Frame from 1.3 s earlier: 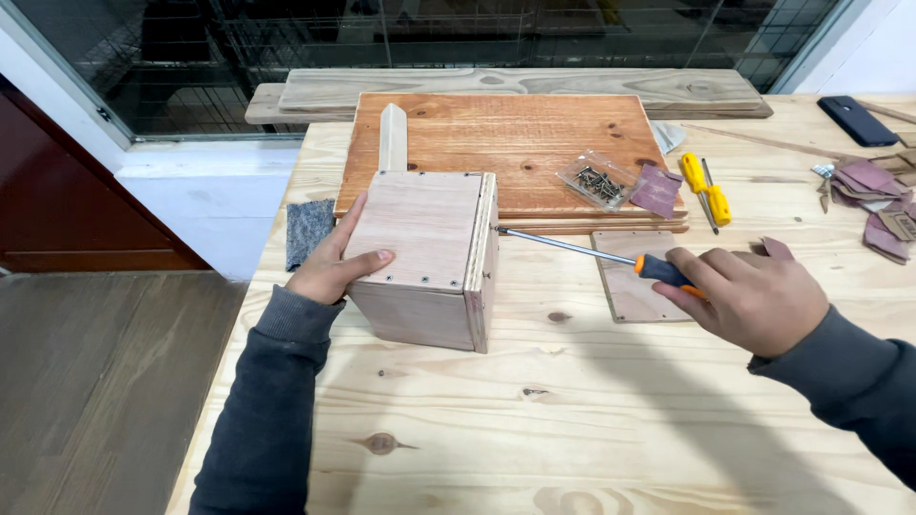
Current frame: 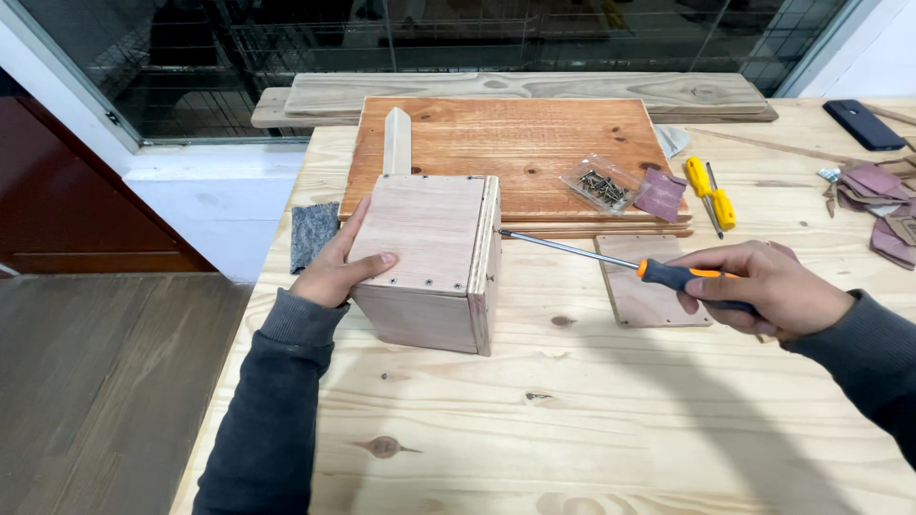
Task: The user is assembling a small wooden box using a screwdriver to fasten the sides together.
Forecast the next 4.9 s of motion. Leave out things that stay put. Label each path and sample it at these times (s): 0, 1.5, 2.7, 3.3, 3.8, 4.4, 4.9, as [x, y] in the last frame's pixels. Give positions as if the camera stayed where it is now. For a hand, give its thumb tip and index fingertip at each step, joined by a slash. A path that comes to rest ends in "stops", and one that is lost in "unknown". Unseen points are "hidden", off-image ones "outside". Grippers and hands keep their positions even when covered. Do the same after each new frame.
right hand: [689, 288]/[660, 283] [672, 293]/[680, 255] [709, 282]/[670, 274] [676, 293]/[680, 262] [673, 293]/[680, 266] [680, 285]/[658, 301] [673, 285]/[701, 314]

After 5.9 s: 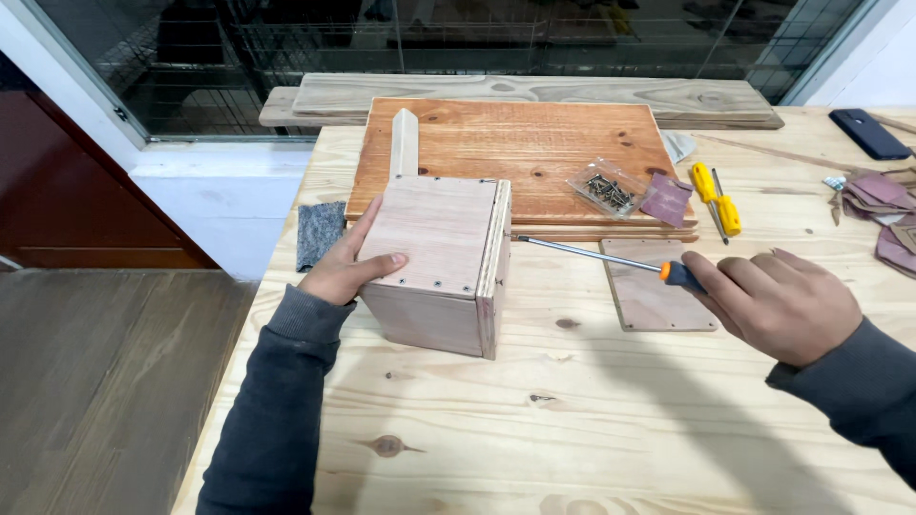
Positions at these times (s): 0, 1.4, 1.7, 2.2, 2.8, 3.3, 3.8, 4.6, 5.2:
orange and dark gray screwdriver: [667, 272] [664, 292] [662, 290] [667, 284] [668, 284] [671, 282] [671, 273] [669, 271] [684, 253]
small metal screw: [514, 237] [517, 238] [517, 239] [517, 238] [517, 237] [519, 236] [519, 238] [521, 239] [531, 254]
right hand: [692, 284]/[691, 256] [726, 328]/[674, 282] [705, 324]/[683, 293] [697, 313]/[702, 277] [703, 309]/[710, 276] [707, 310]/[761, 273] [770, 296]/[775, 259] [733, 273]/[731, 275] [761, 241]/[768, 246]

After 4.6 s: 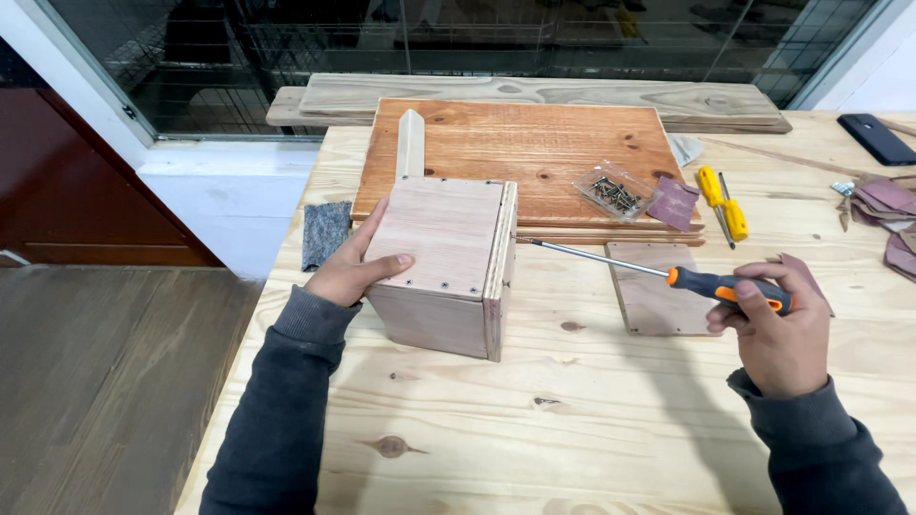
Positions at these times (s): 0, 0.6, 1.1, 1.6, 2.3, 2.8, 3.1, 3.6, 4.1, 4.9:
orange and dark gray screwdriver: [676, 276] [691, 258] [723, 223] [718, 228] [657, 218] [654, 217] [655, 218] [654, 219] [660, 215] [658, 226]
right hand: [740, 278]/[738, 281] [769, 247]/[775, 252] [786, 230]/[808, 242] [776, 235]/[802, 249] [740, 209]/[744, 215] [744, 200]/[728, 221] [726, 227]/[738, 203] [744, 200]/[723, 207] [736, 262]/[756, 203] [764, 201]/[743, 200]

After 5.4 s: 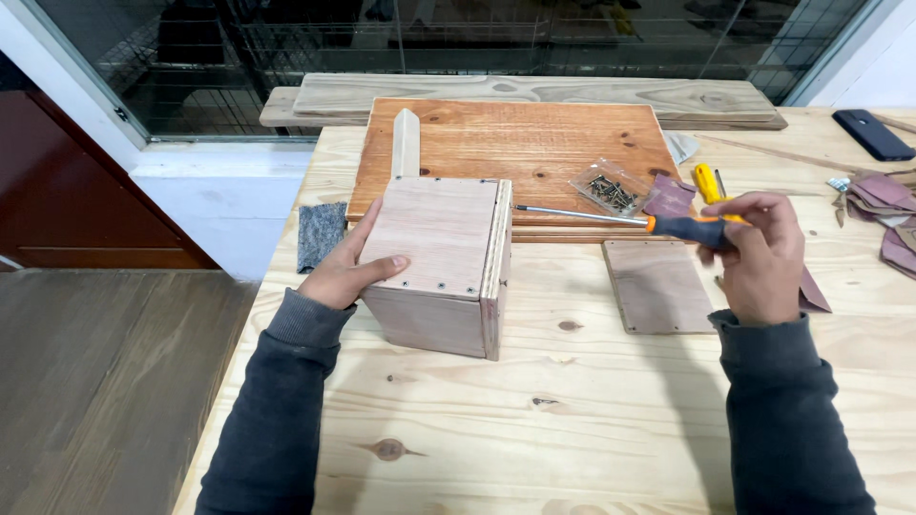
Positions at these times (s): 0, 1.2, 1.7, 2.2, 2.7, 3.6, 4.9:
right hand: [733, 232]/[737, 213] [720, 201]/[731, 208] [731, 202]/[744, 209] [746, 204]/[743, 203] [748, 200]/[740, 213] [732, 219]/[735, 204] [745, 196]/[728, 215]

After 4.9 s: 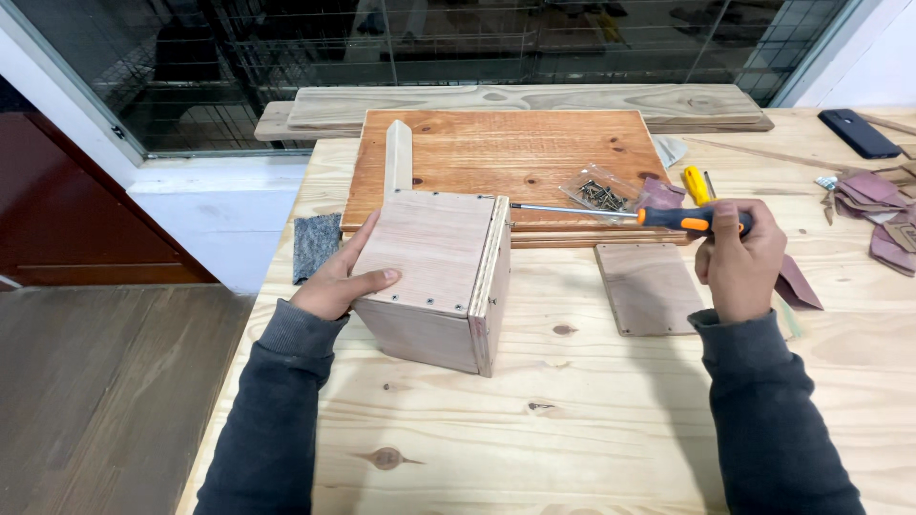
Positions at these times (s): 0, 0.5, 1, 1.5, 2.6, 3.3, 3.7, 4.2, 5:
right hand: [730, 197]/[714, 216] [716, 239]/[744, 202] [721, 207]/[723, 198] [721, 240]/[750, 200] [749, 201]/[723, 194] [735, 207]/[730, 205] [721, 253]/[743, 200] [748, 198]/[730, 197] [718, 230]/[739, 207]

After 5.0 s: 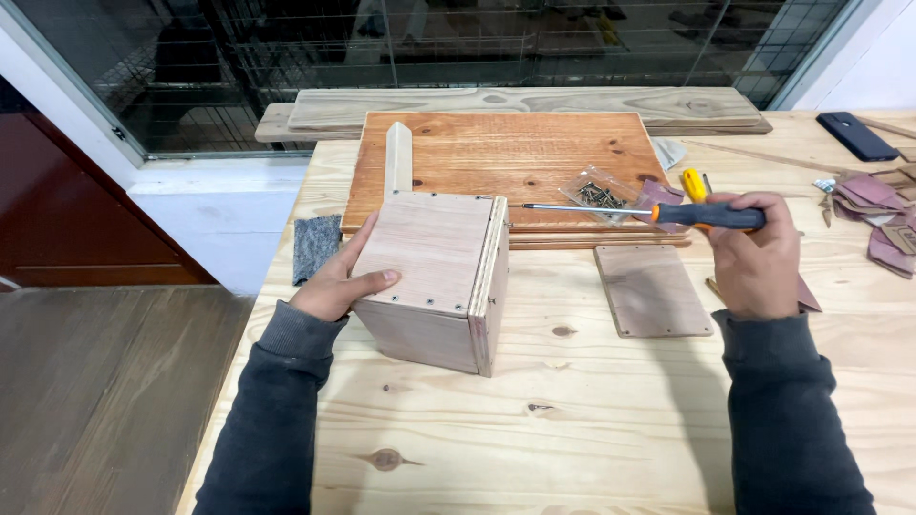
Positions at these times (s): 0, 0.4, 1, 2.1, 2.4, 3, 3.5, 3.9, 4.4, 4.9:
orange and dark gray screwdriver: [658, 213] [658, 216] [658, 217] [693, 209] [698, 208] [688, 206] [687, 203] [689, 244] [586, 283] [546, 322]
small metal screw: [520, 206] [519, 209] [520, 208] [560, 192] hidden hidden hidden hidden hidden hidden
right hand: [717, 231]/[738, 209] [722, 231]/[746, 200] [732, 208]/[735, 207] [771, 203]/[774, 205] [757, 206]/[766, 207] [737, 210]/[745, 208] [744, 211]/[749, 210] [776, 208]/[785, 216] [603, 299]/[616, 271] [491, 286]/[503, 307]

